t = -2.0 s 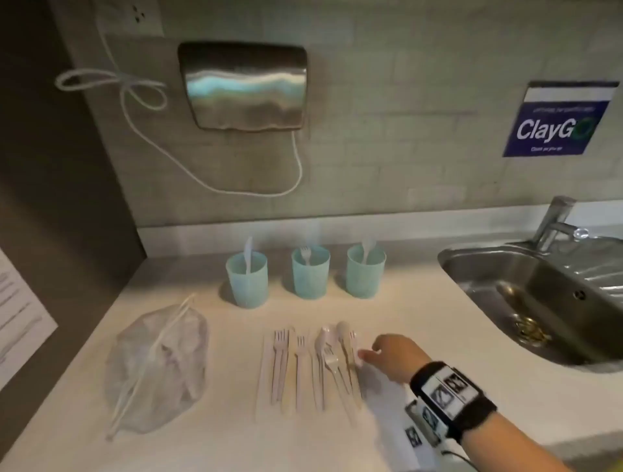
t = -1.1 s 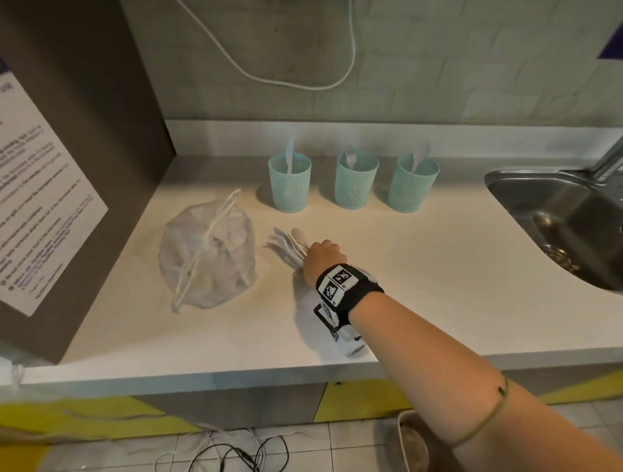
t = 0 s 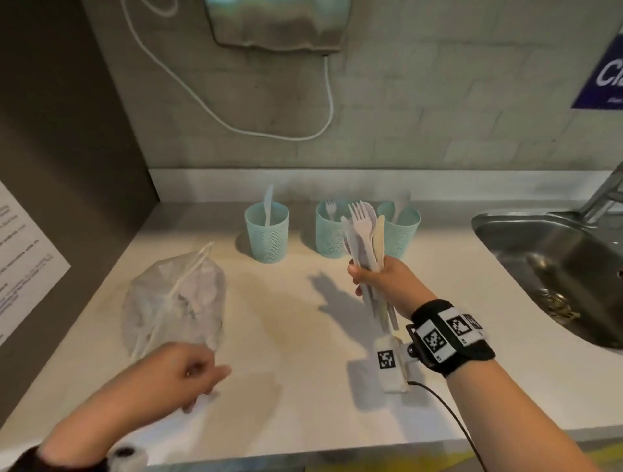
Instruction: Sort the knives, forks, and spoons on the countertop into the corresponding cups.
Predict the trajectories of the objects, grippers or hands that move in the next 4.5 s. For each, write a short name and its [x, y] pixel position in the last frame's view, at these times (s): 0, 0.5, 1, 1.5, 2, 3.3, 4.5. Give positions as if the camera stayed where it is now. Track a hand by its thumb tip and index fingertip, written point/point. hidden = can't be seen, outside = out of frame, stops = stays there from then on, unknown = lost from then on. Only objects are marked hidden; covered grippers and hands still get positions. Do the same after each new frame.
bunch of plastic cutlery: hidden [398, 235] [382, 239] [383, 240] [381, 238] [367, 223] [385, 225]
white plastic knife: hidden [381, 232] [366, 231] [316, 201] [347, 213] [266, 192] [278, 207]
small white plastic fork: hidden hidden hidden hidden hidden [350, 214] [353, 197]
large white plastic fork: hidden [397, 208] [379, 215] [385, 216] [381, 216] [375, 205] [389, 205]

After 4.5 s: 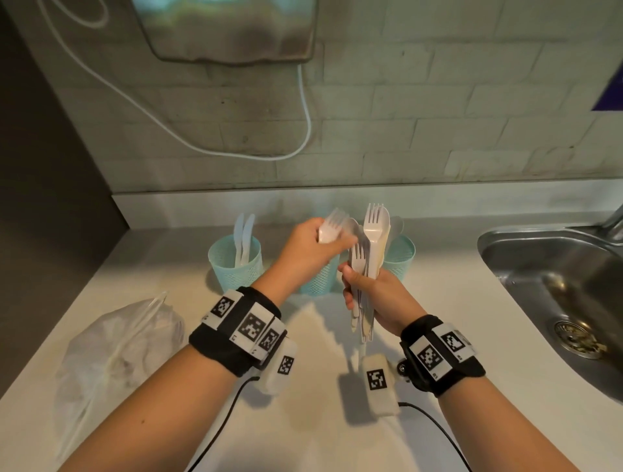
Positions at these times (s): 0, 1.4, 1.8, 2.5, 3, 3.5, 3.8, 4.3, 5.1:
bunch of plastic cutlery: [369, 268] [384, 257] [380, 257] [397, 262] [419, 265] [451, 257] [445, 257] [409, 260] [379, 270]
small white plastic fork: [326, 238] [318, 246] [315, 244] [309, 242] stops
white plastic spoon: hidden [363, 250] [359, 248] [366, 231] [377, 219] [391, 222] [400, 233] hidden hidden
large white plastic fork: [374, 243] [397, 235] [392, 234] [402, 236] [429, 239] [467, 235] [457, 232] [405, 233] [339, 220]
cream plastic knife: hidden hidden hidden hidden [402, 258] [436, 256] [429, 254] [405, 254] [366, 254]
left hand: [353, 235]/[344, 233] [334, 224]/[322, 207] [359, 225]/[350, 241] [388, 230]/[379, 232] [377, 200]/[379, 206] [399, 194]/[408, 210] [415, 234]/[403, 223] [423, 238]/[398, 241] [346, 212]/[351, 219]
right hand: [342, 269]/[339, 274] [362, 258]/[348, 256] [357, 257]/[341, 252] [367, 262]/[364, 266] [393, 258]/[375, 261] [426, 246]/[410, 245] [416, 253]/[402, 247] [380, 265]/[384, 271] [359, 252]/[352, 261]

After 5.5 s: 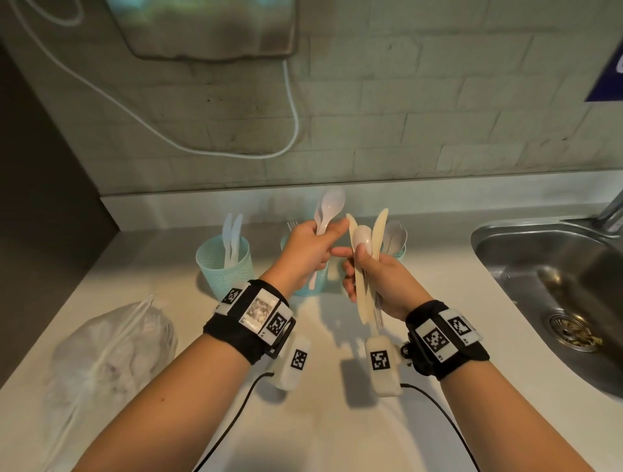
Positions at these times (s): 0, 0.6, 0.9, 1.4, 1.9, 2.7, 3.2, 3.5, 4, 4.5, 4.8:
bunch of plastic cutlery: [367, 265] [377, 256] [389, 235] [406, 231] [378, 252] [376, 240] [365, 248] [360, 252] [353, 268] [361, 273] [358, 274]
large white plastic fork: [318, 238] [321, 244] [344, 262] [352, 263] [339, 248] [302, 218] hidden hidden hidden hidden hidden
large white plastic spoon: [325, 226] [328, 226] [347, 245] [341, 244] [349, 240] [364, 236] [353, 245] [349, 246] [345, 264] hidden hidden
cream plastic knife: [358, 265] [371, 253] [383, 230] [401, 227] [370, 250] [363, 245] [359, 243] [354, 244] [330, 227] [331, 237] [320, 222]
cream plastic knife: [375, 255] [386, 243] [400, 230] [415, 229] [382, 245] [390, 230] [376, 239] [370, 242] [363, 255] [359, 254] [344, 237]
left hand: [346, 220]/[340, 232] [342, 226]/[343, 243] [359, 250]/[364, 262] [354, 245]/[363, 269] [350, 247]/[353, 240] [307, 215]/[313, 209] [330, 211]/[334, 214] [351, 234]/[350, 233] [319, 208]/[329, 217] [372, 235]/[350, 237] [333, 199]/[335, 209]
right hand: [355, 242]/[330, 252] [365, 233]/[353, 240] [382, 211]/[371, 219] [402, 212]/[385, 219] [349, 239]/[358, 253] [362, 220]/[359, 235] [349, 229]/[344, 243] [351, 226]/[335, 245] [342, 241]/[336, 263] [340, 268]/[345, 270] [331, 263]/[337, 274]

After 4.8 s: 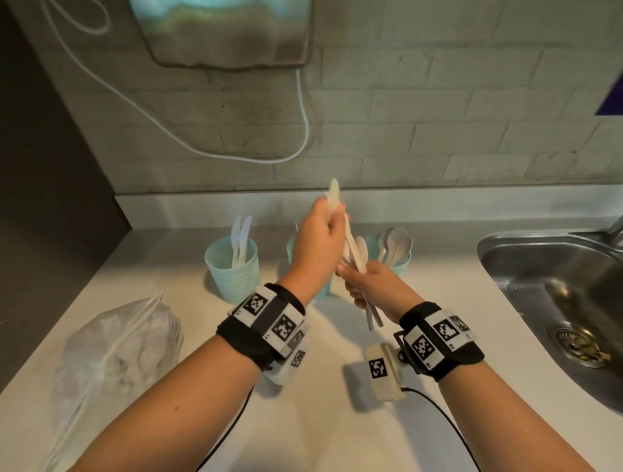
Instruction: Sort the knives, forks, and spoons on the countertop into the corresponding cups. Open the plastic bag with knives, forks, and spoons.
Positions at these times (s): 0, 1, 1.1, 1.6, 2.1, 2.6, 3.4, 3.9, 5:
translucent plastic bag of cutlery: [115, 364] [115, 364] [115, 364] [96, 390] [170, 394] [305, 355] [310, 362] [303, 357] [313, 354]
cream plastic knife: [327, 226] [234, 244] stops
cream plastic knife: [350, 241] [240, 246] [240, 246] [240, 246] hidden hidden hidden hidden hidden
left hand: [341, 204]/[342, 214] [220, 217]/[212, 204] [194, 220]/[190, 210] [129, 373]/[105, 338] [214, 342]/[194, 347] [279, 305]/[264, 312] [285, 295]/[280, 305] [286, 284]/[279, 269] [286, 339]/[280, 307]
right hand: [337, 266]/[343, 277] [362, 219]/[369, 200] [349, 209]/[350, 195] [126, 382]/[148, 345] [226, 343]/[228, 344] [375, 307]/[370, 302] [354, 325]/[333, 332] [326, 316]/[303, 309] [339, 337]/[352, 313]

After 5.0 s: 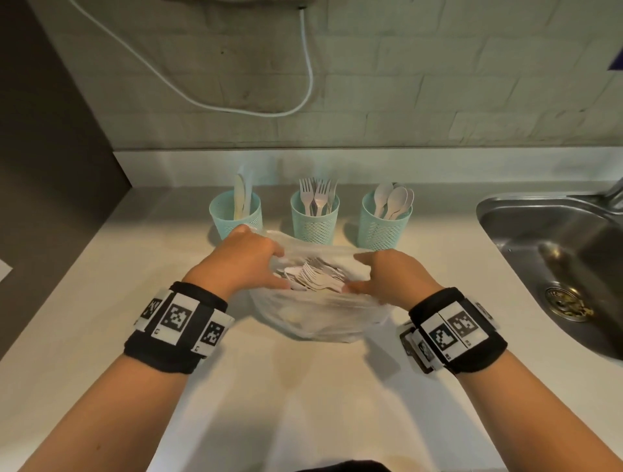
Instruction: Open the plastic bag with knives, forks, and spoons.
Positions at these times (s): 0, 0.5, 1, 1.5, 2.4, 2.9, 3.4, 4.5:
translucent plastic bag of cutlery: [319, 292] [311, 296] [314, 297] [314, 297] [306, 289] [305, 289] [302, 291] [286, 299]
left hand: [292, 284]/[285, 256] [278, 322]/[294, 245] [293, 303]/[291, 269] [276, 341]/[281, 264] [267, 312]/[280, 252] [266, 312]/[276, 251] [260, 310]/[267, 251] [245, 319]/[243, 265]
right hand: [342, 283]/[354, 263] [327, 309]/[332, 282] [318, 324]/[321, 280] [316, 320]/[313, 293] [304, 316]/[304, 287] [296, 319]/[297, 283] [291, 324]/[299, 292] [291, 325]/[292, 297]

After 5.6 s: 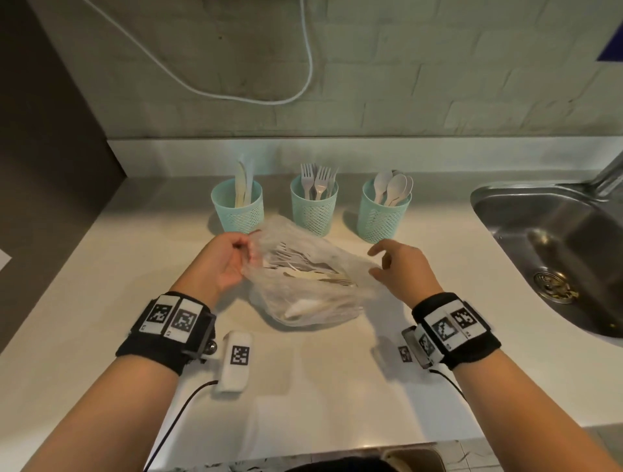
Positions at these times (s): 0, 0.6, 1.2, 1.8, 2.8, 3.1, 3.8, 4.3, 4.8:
translucent plastic bag of cutlery: [307, 275] [302, 275] [308, 281] [306, 282] [303, 276] [295, 279] [302, 278] [304, 286] [297, 288]
left hand: [250, 243]/[259, 235] [255, 227]/[259, 239] [236, 237]/[239, 232] [249, 274]/[245, 279] [245, 299]/[275, 279] [243, 292]/[247, 293] [286, 285]/[282, 265] [285, 322]/[263, 253] [250, 319]/[250, 244]
right hand: [373, 268]/[371, 254] [352, 258]/[360, 251] [388, 252]/[374, 236] [372, 262]/[367, 262] [358, 287]/[338, 262] [359, 281]/[355, 282] [330, 270]/[327, 266] [303, 308]/[306, 277] [286, 318]/[291, 299]

